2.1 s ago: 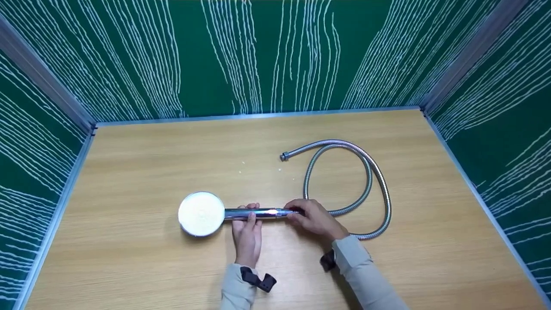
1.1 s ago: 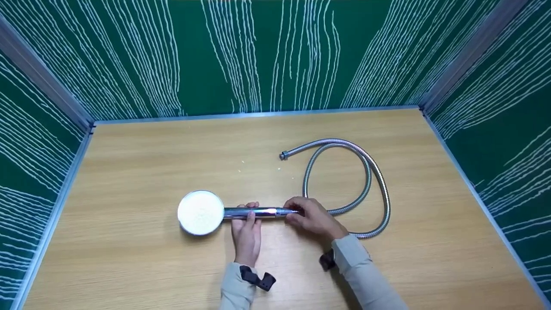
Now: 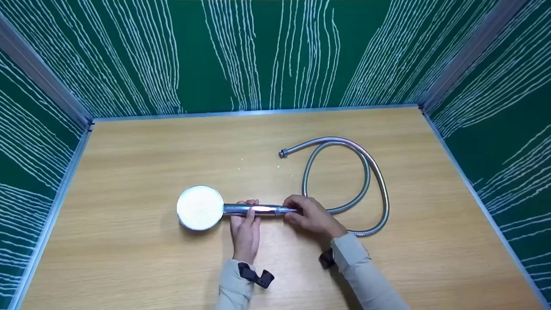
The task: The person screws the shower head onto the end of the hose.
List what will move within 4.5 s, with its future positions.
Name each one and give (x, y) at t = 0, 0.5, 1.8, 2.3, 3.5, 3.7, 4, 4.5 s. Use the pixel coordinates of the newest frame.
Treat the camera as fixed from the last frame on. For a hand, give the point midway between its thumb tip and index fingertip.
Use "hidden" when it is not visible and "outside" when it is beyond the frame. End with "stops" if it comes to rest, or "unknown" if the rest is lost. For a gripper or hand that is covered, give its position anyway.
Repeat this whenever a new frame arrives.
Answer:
chrome shower head with white face: (224, 209) (225, 207) (224, 210) (224, 209) (223, 200) (224, 192) (225, 184) (230, 185)
left hand: (260, 204) (260, 202) (260, 204) (260, 204) (259, 198) (258, 192) stops

